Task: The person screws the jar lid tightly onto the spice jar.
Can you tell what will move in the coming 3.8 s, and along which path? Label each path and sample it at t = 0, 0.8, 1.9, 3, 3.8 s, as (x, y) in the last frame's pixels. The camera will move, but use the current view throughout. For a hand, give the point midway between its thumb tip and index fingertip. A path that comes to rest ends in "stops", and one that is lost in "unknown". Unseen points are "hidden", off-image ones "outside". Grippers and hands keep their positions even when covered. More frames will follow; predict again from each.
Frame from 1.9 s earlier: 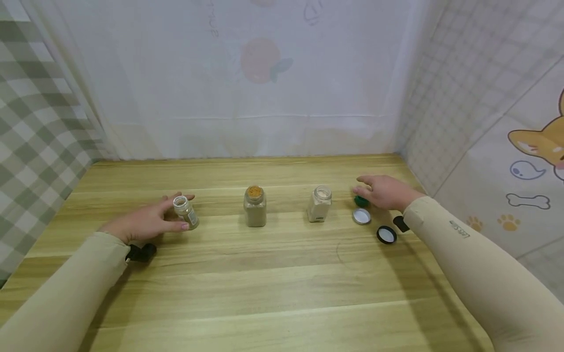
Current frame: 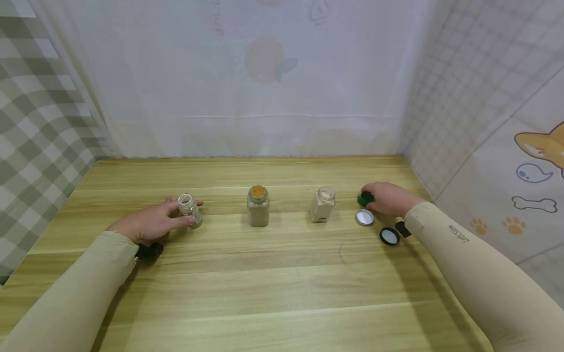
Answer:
green jar lid: (366, 198) (364, 192) (343, 177) (315, 163) (281, 161)
right hand: (371, 201) (369, 195) (347, 181) (321, 167) (286, 166)

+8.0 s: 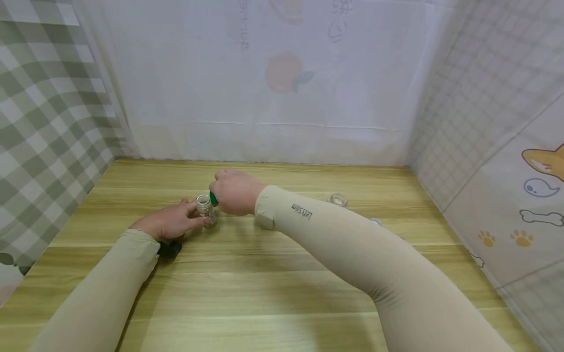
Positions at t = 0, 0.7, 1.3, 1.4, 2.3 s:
green jar lid: (214, 198) (212, 198) (211, 198) (210, 198) (203, 201)
right hand: (224, 200) (221, 199) (220, 199) (219, 200) (212, 203)

